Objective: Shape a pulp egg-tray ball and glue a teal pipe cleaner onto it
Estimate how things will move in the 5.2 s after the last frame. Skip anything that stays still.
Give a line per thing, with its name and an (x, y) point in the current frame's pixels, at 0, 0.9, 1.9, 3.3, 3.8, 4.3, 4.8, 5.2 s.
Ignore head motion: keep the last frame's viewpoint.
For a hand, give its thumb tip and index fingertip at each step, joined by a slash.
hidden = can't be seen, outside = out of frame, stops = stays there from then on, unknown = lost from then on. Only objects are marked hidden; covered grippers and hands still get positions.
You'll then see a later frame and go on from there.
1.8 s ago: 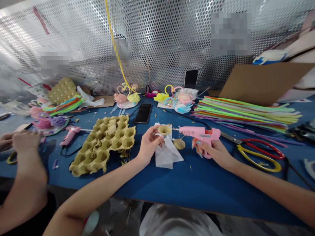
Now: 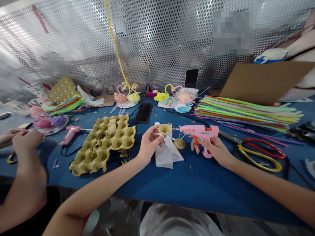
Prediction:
right hand: (198, 137)/(195, 146) (199, 137)/(197, 145) (198, 139)/(198, 149) (199, 137)/(201, 148) (199, 138)/(199, 144) (200, 138)/(202, 146) (199, 137)/(203, 146) (199, 137)/(204, 148)

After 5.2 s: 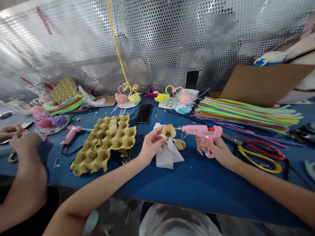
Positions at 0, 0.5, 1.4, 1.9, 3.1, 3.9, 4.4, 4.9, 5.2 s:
small pulp egg-tray cup: (169, 132) (169, 132) (170, 132) (171, 134) (172, 135) (174, 137) stops
left hand: (169, 138)/(167, 127) (169, 138)/(168, 127) (170, 139)/(170, 126) (171, 139)/(171, 128) (170, 140)/(169, 133) (170, 142)/(170, 134) (171, 142)/(171, 135) stops
right hand: (200, 138)/(205, 149) (200, 138)/(205, 149) (200, 137)/(197, 143) (200, 137)/(199, 145) (201, 138)/(205, 148) (201, 138)/(204, 148) (200, 139)/(203, 149) (200, 140)/(204, 151) (199, 141)/(206, 153)

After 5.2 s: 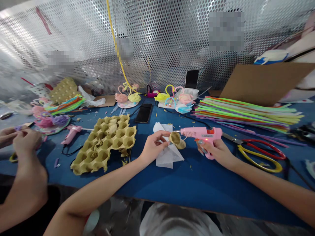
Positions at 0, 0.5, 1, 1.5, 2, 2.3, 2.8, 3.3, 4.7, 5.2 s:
pink hot glue gun: (204, 134) (203, 136) (202, 138) (202, 139) (201, 139) (201, 139) (201, 140) (202, 140) (205, 137) (212, 133)
small pulp egg-tray cup: (175, 138) (175, 138) (174, 138) (173, 137) (172, 135) (171, 134) (170, 133) (169, 132) (168, 130) (172, 135)
left hand: (170, 143)/(172, 135) (170, 143)/(172, 135) (170, 142)/(171, 135) (169, 142)/(170, 135) (169, 140)/(169, 133) (168, 139)/(167, 132) (167, 138)/(166, 131) (167, 137)/(165, 131) (165, 135)/(164, 129) (169, 139)/(168, 133)
right hand: (199, 140)/(206, 152) (198, 142)/(203, 152) (197, 145)/(198, 150) (196, 146)/(195, 149) (196, 147)/(192, 146) (196, 147)/(191, 146) (196, 148)/(191, 146) (196, 147)/(193, 146) (202, 143)/(196, 147) (208, 137)/(200, 142)

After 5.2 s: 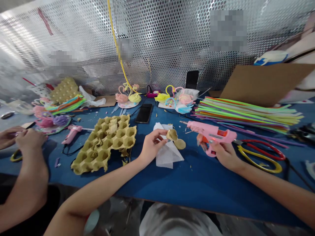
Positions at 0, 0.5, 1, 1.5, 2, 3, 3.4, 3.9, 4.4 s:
pink hot glue gun: (212, 133) (193, 139) (193, 137) (187, 138) stops
small pulp egg-tray cup: (172, 135) (163, 126) (162, 126) (162, 126) (162, 127) (169, 132) stops
small pulp egg-tray cup: (180, 144) (180, 144) (180, 144) (180, 144) (182, 140) (180, 126) stops
left hand: (169, 139)/(168, 133) (161, 132)/(159, 126) (161, 132)/(158, 126) (161, 132)/(158, 125) (161, 132)/(158, 125) (167, 137)/(165, 131) stops
right hand: (208, 138)/(200, 142) (193, 145)/(195, 140) (195, 141)/(198, 135) (185, 146)/(180, 137) (186, 141)/(187, 137) (184, 125)/(183, 121) (183, 127)/(183, 122) stops

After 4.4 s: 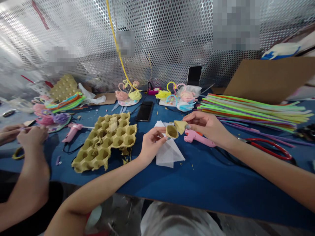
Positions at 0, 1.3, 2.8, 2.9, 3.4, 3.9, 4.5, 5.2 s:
small pulp egg-tray cup: (180, 127) (178, 132) (178, 133) (178, 133) (179, 133) (178, 133) (178, 132) (179, 135)
left hand: (169, 136)/(167, 130) (170, 137)/(169, 132) (169, 138)/(169, 133) (169, 138)/(170, 133) (168, 137)/(171, 135) (167, 133)/(171, 140) (168, 136)/(167, 130) (170, 140)/(168, 134)
right hand: (185, 127)/(185, 122) (182, 133)/(182, 129) (182, 132)/(182, 130) (182, 132)/(183, 130) (181, 133)/(185, 132) (181, 134)/(182, 132) (182, 133)/(183, 130) (182, 135)/(183, 133)

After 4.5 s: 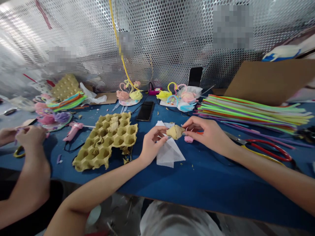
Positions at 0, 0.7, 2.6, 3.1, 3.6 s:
red and yellow scissors: (255, 149) (255, 149) (255, 149) (258, 150) (262, 153)
left hand: (169, 136)/(168, 130) (171, 140)/(169, 134) (173, 141)/(169, 137) (174, 141)/(170, 137) (172, 139)/(168, 134)
right hand: (182, 133)/(184, 130) (183, 135)/(184, 133) (254, 135)/(267, 140) unknown

